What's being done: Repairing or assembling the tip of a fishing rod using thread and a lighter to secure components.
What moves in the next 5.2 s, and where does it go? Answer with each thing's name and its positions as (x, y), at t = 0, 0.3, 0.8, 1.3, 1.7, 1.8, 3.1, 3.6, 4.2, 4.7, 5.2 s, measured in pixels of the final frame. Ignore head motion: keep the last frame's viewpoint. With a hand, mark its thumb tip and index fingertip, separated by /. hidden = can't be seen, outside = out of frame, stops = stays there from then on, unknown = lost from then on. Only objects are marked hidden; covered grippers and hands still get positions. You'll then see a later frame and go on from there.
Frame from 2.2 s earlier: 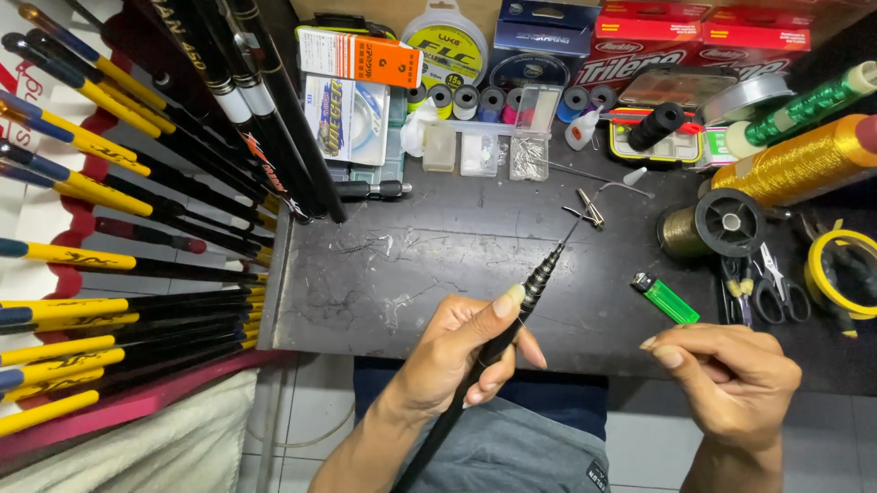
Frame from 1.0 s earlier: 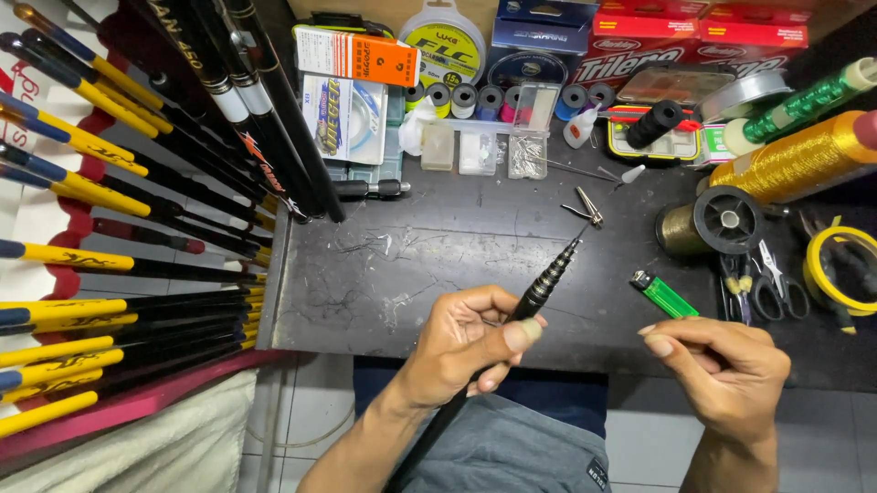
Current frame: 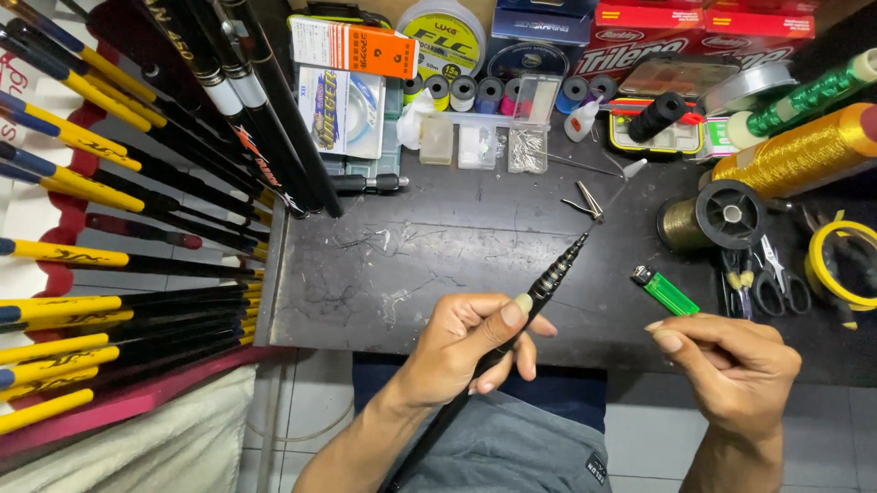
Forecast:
left hand: (521, 309)/(550, 335) (544, 329)/(517, 335) (550, 332)/(553, 326) (542, 313)/(523, 276) (540, 311)/(531, 275) (540, 310)/(532, 276) (544, 322)/(508, 314) (540, 321)/(514, 324) (529, 308)/(521, 319) (523, 307)/(547, 324) (548, 326)/(536, 335)

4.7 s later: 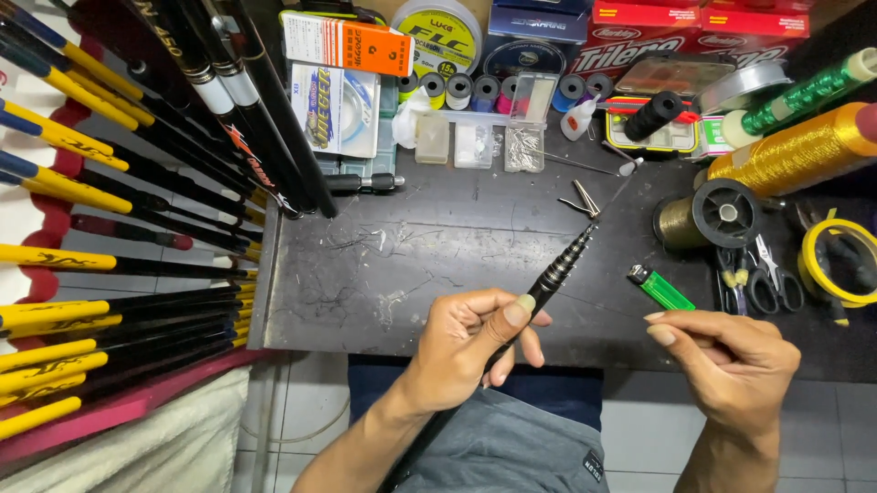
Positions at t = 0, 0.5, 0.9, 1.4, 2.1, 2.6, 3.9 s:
black telescopic fishing rod: (499, 345) (501, 349) (505, 354) (507, 354) (510, 355) (519, 353) (528, 359)
left hand: (523, 308)/(546, 325) (548, 327)/(535, 336) (539, 316)/(555, 340) (556, 336)/(533, 338) (562, 338)/(527, 338) (575, 352)/(547, 330) (568, 321)/(572, 349)
right hand: (654, 325)/(660, 317) (655, 324)/(658, 319) (654, 323)/(658, 320) (644, 326)/(648, 323) (642, 322)/(646, 320) (635, 319)/(641, 316) (635, 318)/(641, 316)

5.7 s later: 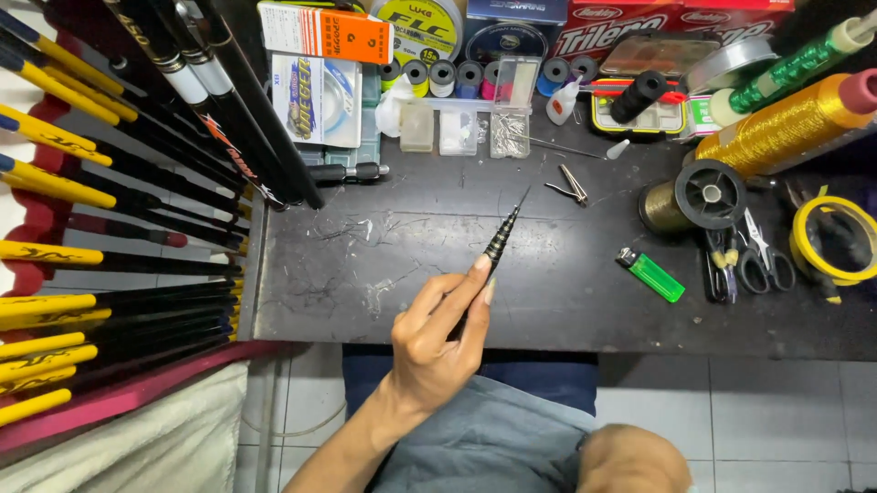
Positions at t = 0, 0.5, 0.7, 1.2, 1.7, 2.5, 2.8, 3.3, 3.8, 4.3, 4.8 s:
black telescopic fishing rod: (460, 320) (466, 321) (467, 323) (460, 326) (476, 323) (480, 323) (495, 322) (472, 314) (394, 310) (455, 318) (467, 319)
thin wrapping thread: hidden hidden hidden hidden hidden (570, 234) (624, 232) (624, 221) (596, 260) hidden hidden
left hand: (483, 286)/(482, 261) (491, 288)/(487, 261) (493, 290)/(490, 263) (488, 297)/(485, 272) (507, 290)/(505, 264) (506, 295)/(506, 269) (524, 289)/(525, 263) (501, 278)/(497, 251) (420, 268)/(405, 242) (482, 284)/(476, 256) (494, 283)/(495, 258)

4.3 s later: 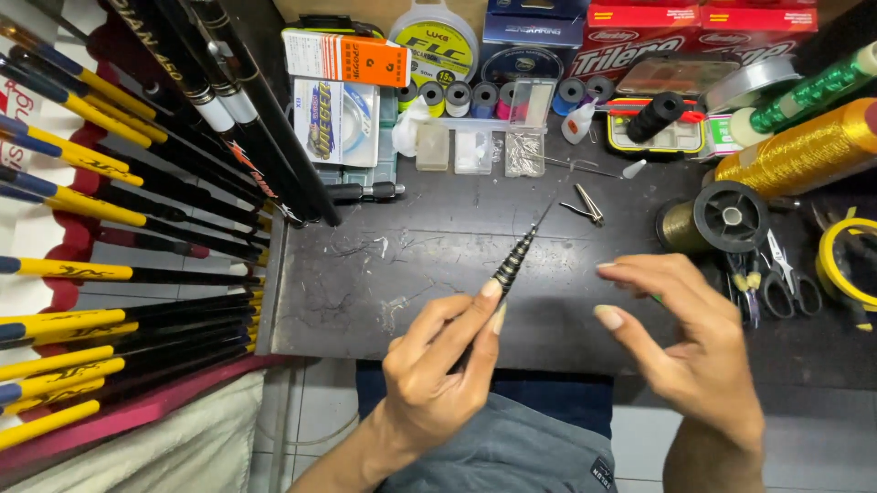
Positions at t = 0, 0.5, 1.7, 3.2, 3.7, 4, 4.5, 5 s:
black telescopic fishing rod: (467, 346) (479, 348) (487, 358) (487, 373) (491, 376) (492, 375) (490, 370) (489, 365)
left hand: (495, 312)/(489, 286) (507, 311)/(508, 288) (509, 318)/(517, 297) (532, 366)/(507, 361) (522, 365)/(536, 349) (532, 364)/(518, 367) (523, 354)/(527, 350) (527, 350)/(517, 338)
right hand: (603, 309)/(605, 276) (589, 351)/(526, 341) (581, 283)/(565, 285) (619, 326)/(612, 216) (618, 324)/(612, 218) (615, 322)/(611, 217) (617, 324)/(614, 218) (637, 329)/(636, 220)

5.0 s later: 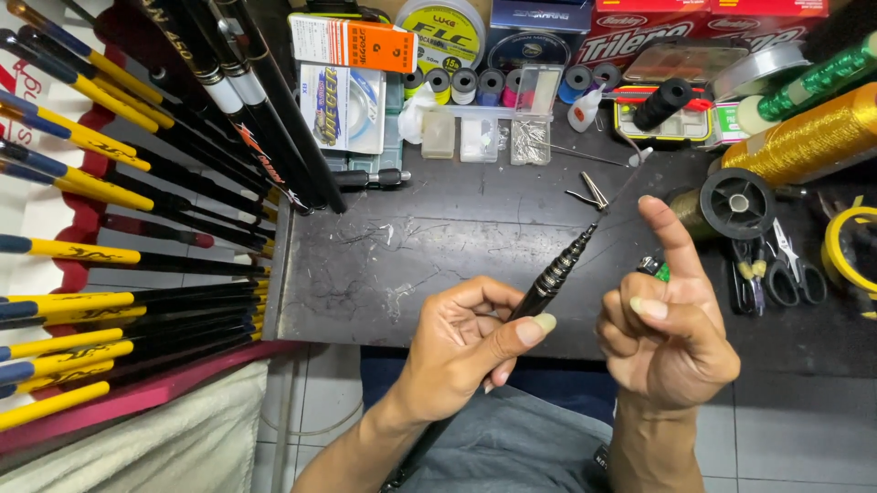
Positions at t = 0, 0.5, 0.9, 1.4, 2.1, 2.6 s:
left hand: (538, 328)/(528, 317) (532, 319)/(561, 334) (529, 320)/(549, 343) (537, 322)/(557, 342) (538, 320)/(564, 335) (555, 304)/(543, 360)
right hand: (648, 307)/(647, 201) (633, 303)/(631, 199) (631, 300)/(632, 198) (628, 296)/(625, 204) (621, 297)/(618, 206) (616, 299)/(614, 208)

